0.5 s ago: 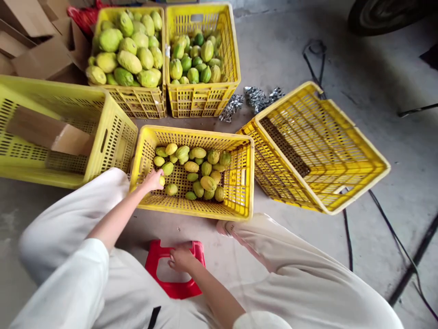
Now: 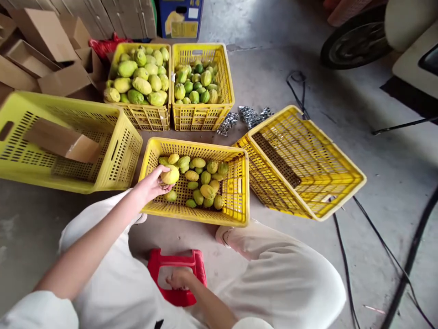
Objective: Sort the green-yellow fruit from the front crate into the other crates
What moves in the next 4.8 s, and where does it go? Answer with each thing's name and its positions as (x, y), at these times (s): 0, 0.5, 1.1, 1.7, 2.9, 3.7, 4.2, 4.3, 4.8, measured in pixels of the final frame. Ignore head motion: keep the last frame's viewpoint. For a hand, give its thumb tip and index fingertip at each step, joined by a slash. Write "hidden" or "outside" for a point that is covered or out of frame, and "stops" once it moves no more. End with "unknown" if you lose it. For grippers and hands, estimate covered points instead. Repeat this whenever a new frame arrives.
red plastic stool: (177, 269) (180, 258) (182, 254) stops
yellow-green fruit: (170, 175) (169, 159) (164, 150) (178, 147) (187, 157) (187, 157) (187, 160) (185, 158) (189, 160)
large pale yellow fruit: (207, 192) (207, 192) (206, 193) (222, 170) (227, 162) (226, 166) stops
left hand: (169, 172)/(168, 172) (169, 152)/(167, 153) (163, 142)/(160, 146) (176, 145)/(176, 145) (188, 152)/(183, 151) (181, 152)/(187, 152) (185, 149)/(184, 152) (186, 147)/(185, 151) (187, 155)/(184, 154)

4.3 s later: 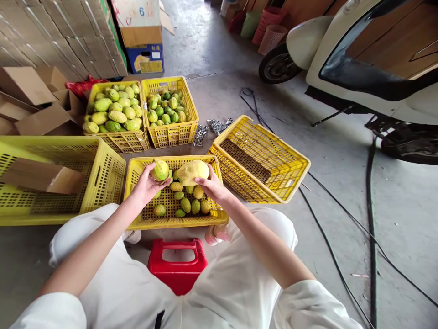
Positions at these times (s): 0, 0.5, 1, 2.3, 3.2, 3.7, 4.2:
left hand: (159, 162)/(159, 165) (161, 168)/(159, 167) (166, 170)/(161, 169) (162, 168)/(160, 165) (164, 164)/(163, 164) (158, 160)/(157, 159) (161, 166)/(160, 162)
right hand: (193, 179)/(199, 165) (192, 174)/(196, 166) (191, 176)/(190, 167) (192, 174)/(200, 169) (196, 173)/(197, 156) (187, 183)/(197, 170) (190, 179)/(194, 166)

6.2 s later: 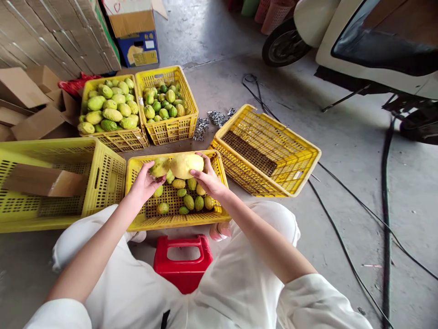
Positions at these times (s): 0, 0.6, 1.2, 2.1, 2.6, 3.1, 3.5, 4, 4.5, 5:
large pale yellow fruit: (187, 165) (186, 167) (183, 177) (191, 166) (187, 173) (185, 173) (184, 177) (187, 176) (182, 179) (182, 178)
left hand: (156, 161)/(157, 161) (162, 165)/(158, 165) (157, 163)/(158, 161) (162, 169)/(158, 166) (160, 165)/(156, 164) (155, 166)/(153, 165) (160, 167)/(155, 165) (160, 165)/(156, 165) (162, 169)/(157, 170) (160, 169)/(157, 169)
right hand: (187, 171)/(195, 158) (185, 176)/(193, 159) (180, 186)/(187, 167) (196, 166)/(193, 161) (187, 179)/(192, 165) (186, 178)/(193, 165) (184, 183)/(188, 171) (183, 182)/(186, 163) (178, 187)/(192, 170) (180, 185)/(185, 170)

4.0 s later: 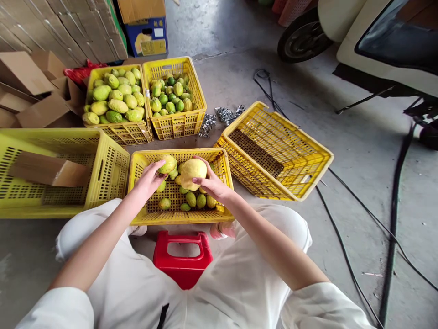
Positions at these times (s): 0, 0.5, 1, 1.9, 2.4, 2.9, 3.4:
yellow-green fruit: (167, 164) (162, 170) (164, 168) (162, 165) (161, 169) (162, 173) (159, 115)
large pale yellow fruit: (192, 174) (188, 177) (187, 175) (188, 176) (187, 174) (192, 173) (206, 166)
left hand: (165, 161)/(161, 160) (167, 165)/(161, 165) (164, 164)/(162, 164) (164, 161)/(161, 163) (171, 167)/(163, 164) (168, 171)/(158, 172) (165, 106)/(159, 111)
right hand: (189, 180)/(192, 160) (183, 184)/(198, 167) (185, 182)/(190, 167) (186, 179)/(188, 168) (186, 179)/(190, 167) (187, 180)/(191, 170) (201, 170)/(198, 167)

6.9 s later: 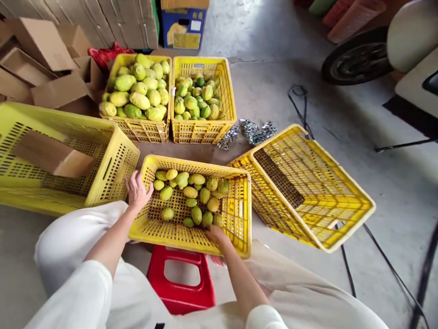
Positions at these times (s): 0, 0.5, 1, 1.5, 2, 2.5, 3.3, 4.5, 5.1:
bumpy green-yellow fruit: (167, 214) (169, 212) (168, 211) (166, 200) (148, 229) (169, 218) (176, 215) (174, 212) (176, 211)
small green fruit: (188, 222) (188, 219) (189, 214) (196, 208) (230, 252) (223, 230) (227, 236) (224, 228) (223, 225)
left hand: (151, 184)/(146, 176) (171, 221)/(168, 208) (170, 217)/(166, 209) (172, 196)/(161, 191) (145, 219)/(152, 205) (160, 213)/(162, 203) (165, 204)/(172, 198) (165, 206)/(168, 196) (168, 209)/(170, 194)
right hand: (202, 228)/(205, 225) (191, 224)/(187, 225) (185, 227)/(182, 222) (190, 211)/(192, 204) (216, 249)/(220, 217) (221, 231)/(219, 213) (227, 234)/(224, 212) (221, 227)/(218, 202) (230, 218)/(224, 208)

